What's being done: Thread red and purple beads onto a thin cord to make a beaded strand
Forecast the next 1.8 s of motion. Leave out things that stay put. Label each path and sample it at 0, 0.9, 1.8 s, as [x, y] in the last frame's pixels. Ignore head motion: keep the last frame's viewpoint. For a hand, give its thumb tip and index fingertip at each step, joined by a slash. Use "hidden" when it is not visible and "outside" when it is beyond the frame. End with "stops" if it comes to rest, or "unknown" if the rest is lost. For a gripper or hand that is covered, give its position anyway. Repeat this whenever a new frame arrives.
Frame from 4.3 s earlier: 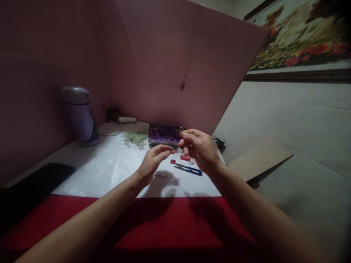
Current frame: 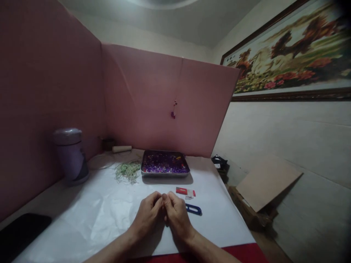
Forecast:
right hand: [164, 193]/[166, 207] [162, 211]/[164, 222] [160, 211]/[163, 223]

